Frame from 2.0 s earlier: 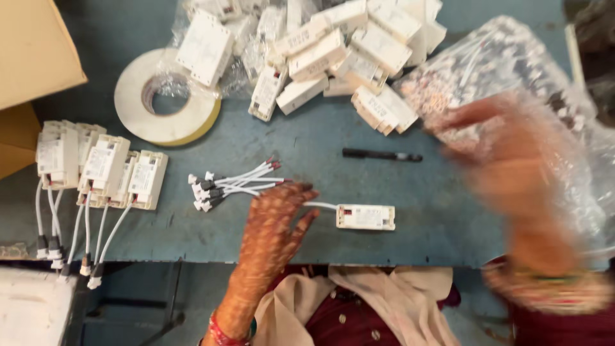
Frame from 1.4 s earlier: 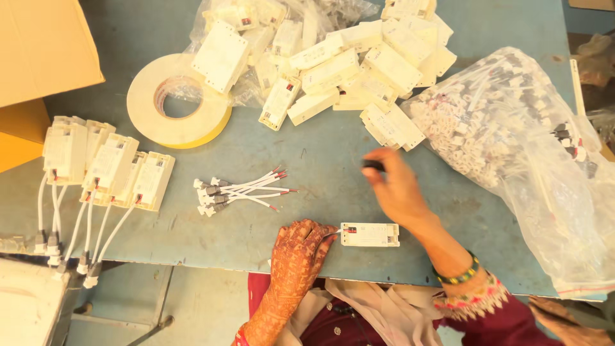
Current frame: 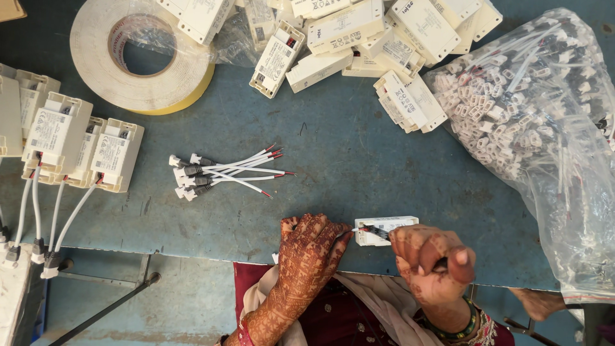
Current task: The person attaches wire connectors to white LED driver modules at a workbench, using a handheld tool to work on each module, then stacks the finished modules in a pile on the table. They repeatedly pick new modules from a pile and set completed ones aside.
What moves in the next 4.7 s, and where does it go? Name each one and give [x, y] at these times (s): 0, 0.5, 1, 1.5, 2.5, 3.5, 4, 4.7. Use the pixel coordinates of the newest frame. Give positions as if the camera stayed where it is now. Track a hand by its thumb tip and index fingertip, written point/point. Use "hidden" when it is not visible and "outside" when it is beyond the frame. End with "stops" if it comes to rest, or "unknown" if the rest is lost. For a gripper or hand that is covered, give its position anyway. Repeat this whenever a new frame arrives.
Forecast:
black pen-like tool: [408, 248] [392, 243] [385, 246] [490, 247] [449, 204] [445, 214] [453, 218] [448, 230]
white LED driver module: [386, 231] [386, 231] [386, 231] [386, 231] [112, 142] [71, 154] stops
white wire connector: [315, 242] [312, 240] [312, 244] [319, 245] [83, 236] [56, 234] stops
white LED driver module: [277, 60] [277, 60] [277, 60] [277, 60] [277, 60] [277, 54] [345, 179] [344, 178]
white LED driver module: [320, 68] [320, 68] [320, 68] [320, 68] [320, 68] [320, 68] [390, 183] [404, 204]
left hand: [347, 240]/[346, 230] [348, 244]/[347, 231] [346, 245]/[346, 232] [353, 252]/[352, 228] [140, 166]/[81, 143] [304, 93]/[297, 37] [326, 191]/[355, 170] [338, 198]/[329, 170]
right hand: [464, 249]/[428, 272] [436, 251]/[417, 271] [429, 257]/[408, 274] [590, 268]/[528, 276] [402, 194]/[415, 202] [396, 204]/[410, 210] [398, 211]/[416, 204] [397, 229]/[408, 201]

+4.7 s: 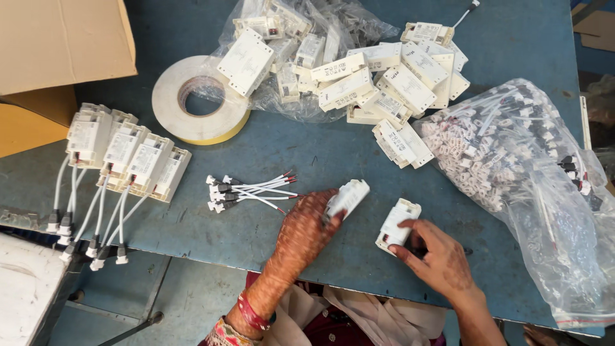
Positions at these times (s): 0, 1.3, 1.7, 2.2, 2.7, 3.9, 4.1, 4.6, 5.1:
black pen-like tool: [437, 250] [437, 253] [457, 236] [453, 228] [449, 222] [421, 206] [424, 210] [439, 215] [448, 196]
white LED driver module: [346, 201] [374, 237] [372, 236] [358, 235] [369, 244] stops
white LED driver module: [398, 226] [393, 227] [395, 236] [396, 223] [375, 230] stops
white LED driver module: [393, 143] [393, 143] [393, 143] [393, 143] [393, 143] [367, 197] [372, 195] [379, 202] [382, 203]
left hand: [341, 218]/[334, 195] [373, 274]/[360, 229] [370, 268]/[378, 223] [349, 274]/[351, 241] [367, 284]/[373, 258] [360, 256]/[362, 240] [348, 257]/[350, 242] [349, 268]/[350, 254] [352, 266]/[355, 253]
right hand: [392, 249]/[402, 224] [384, 243]/[393, 212] [412, 250]/[384, 229] [399, 237]/[407, 209] [400, 212]/[412, 192] [382, 196]/[390, 194] [374, 209]/[386, 186] [382, 213]/[389, 196] [396, 176]/[408, 149]

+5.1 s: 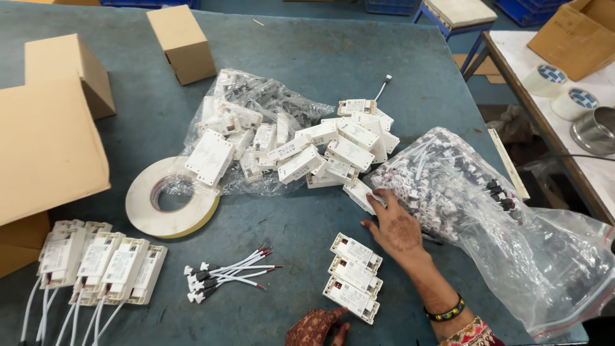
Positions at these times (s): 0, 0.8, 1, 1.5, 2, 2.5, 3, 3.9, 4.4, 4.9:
black pen-like tool: [413, 233] [415, 244] [416, 247] [417, 255] [389, 238] [416, 253] [400, 299] [399, 316] [410, 309] [393, 310]
white LED driver module: [351, 299] [351, 299] [351, 299] [357, 305] [359, 310] stops
white LED driver module: [357, 253] [357, 253] [357, 253] [353, 261] [335, 268] stops
white LED driver module: [363, 196] [355, 218] [355, 216] [356, 240] [332, 247] stops
white wire connector: hidden hidden hidden hidden hidden [230, 285] [318, 298] [329, 335] [296, 333] [297, 323]
left hand: [346, 325]/[345, 309] [342, 324]/[343, 308] [342, 327]/[343, 310] [348, 324]/[353, 297] [341, 311]/[334, 285] [249, 286]/[249, 275] [330, 311]/[336, 302] [349, 334]/[342, 325] [321, 332]/[326, 320] [325, 326]/[329, 314]
right hand: [364, 224]/[368, 198] [376, 222]/[377, 211] [360, 227]/[364, 205] [367, 275]/[363, 228] [360, 261]/[348, 224] [427, 240]/[413, 260] [366, 305]/[365, 294] [369, 325]/[373, 326] [442, 315]/[390, 315] [431, 289]/[403, 329]

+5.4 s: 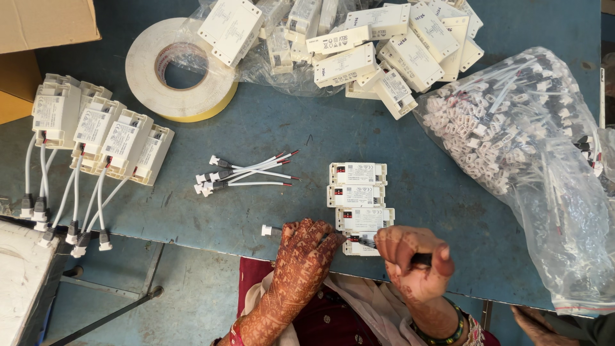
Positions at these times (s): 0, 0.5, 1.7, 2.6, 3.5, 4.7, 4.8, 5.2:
black pen-like tool: [402, 253] [392, 255] [380, 257] [462, 238] [404, 252] [396, 261] [399, 258] [394, 258]
white wire connector: [305, 235] [305, 234] [311, 231] [316, 224] [312, 229] [317, 234] stops
left hand: [329, 250]/[343, 237] [330, 251]/[343, 236] [339, 251]/[347, 239] [343, 242]/[349, 233] [346, 244]/[347, 235] [352, 248]/[353, 237] stops
right hand: [451, 245]/[405, 273] [433, 249]/[396, 277] [407, 263]/[400, 281] [540, 229]/[485, 261] [457, 247]/[419, 271] [446, 270]/[417, 283] [446, 260]/[420, 281] [442, 271]/[419, 287]

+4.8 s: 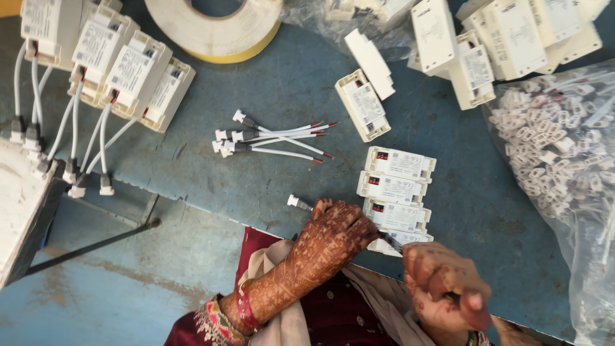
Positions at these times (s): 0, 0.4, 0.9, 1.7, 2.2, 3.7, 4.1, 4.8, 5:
black pen-like tool: [423, 270] [418, 271] [416, 278] [415, 272] [512, 266] [433, 269] [500, 310] [430, 273] [418, 276]
left hand: [367, 238]/[371, 228] [370, 239]/[374, 231] [367, 243]/[375, 237] [363, 240]/[372, 231] [360, 232]/[363, 218] [350, 231]/[354, 224] [354, 236]/[354, 227] [360, 240]/[359, 231] [360, 242]/[359, 234]
right hand: [481, 292]/[437, 296] [477, 306]/[436, 304] [467, 314]/[426, 310] [462, 296]/[425, 297] outside/[533, 297] [384, 259]/[385, 236] [498, 330]/[480, 316] [510, 306]/[445, 303] [469, 328]/[436, 309]

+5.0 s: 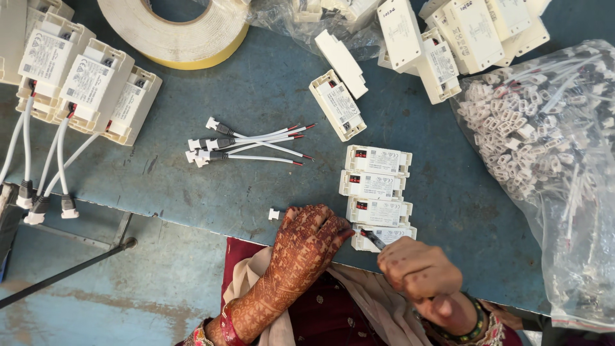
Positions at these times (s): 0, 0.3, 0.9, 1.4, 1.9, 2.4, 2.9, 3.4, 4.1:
black pen-like tool: [404, 265] [399, 268] [398, 269] [445, 260] [428, 257] [455, 221] [445, 220] [449, 231] [455, 235]
white LED driver module: [384, 238] [384, 238] [384, 238] [384, 238] [381, 238] [384, 239] [154, 110] [119, 78] [101, 76]
white wire connector: [312, 222] [315, 225] [317, 230] [316, 233] [316, 225] [319, 242] [93, 182] [77, 161] [69, 159]
left hand: [345, 238]/[344, 230] [354, 241]/[344, 237] [348, 245]/[353, 233] [341, 238]/[340, 227] [336, 234]/[335, 228] [356, 253]/[355, 222] [166, 143]/[117, 131] [163, 125]/[127, 104] [353, 243]/[343, 171]
right hand: [455, 309]/[423, 295] [444, 309]/[435, 299] [437, 313]/[423, 298] [403, 255]/[420, 235] [375, 255]/[378, 226] [427, 209]/[431, 195] [417, 205]/[422, 193] [419, 214]/[423, 199] [501, 235]/[448, 242]

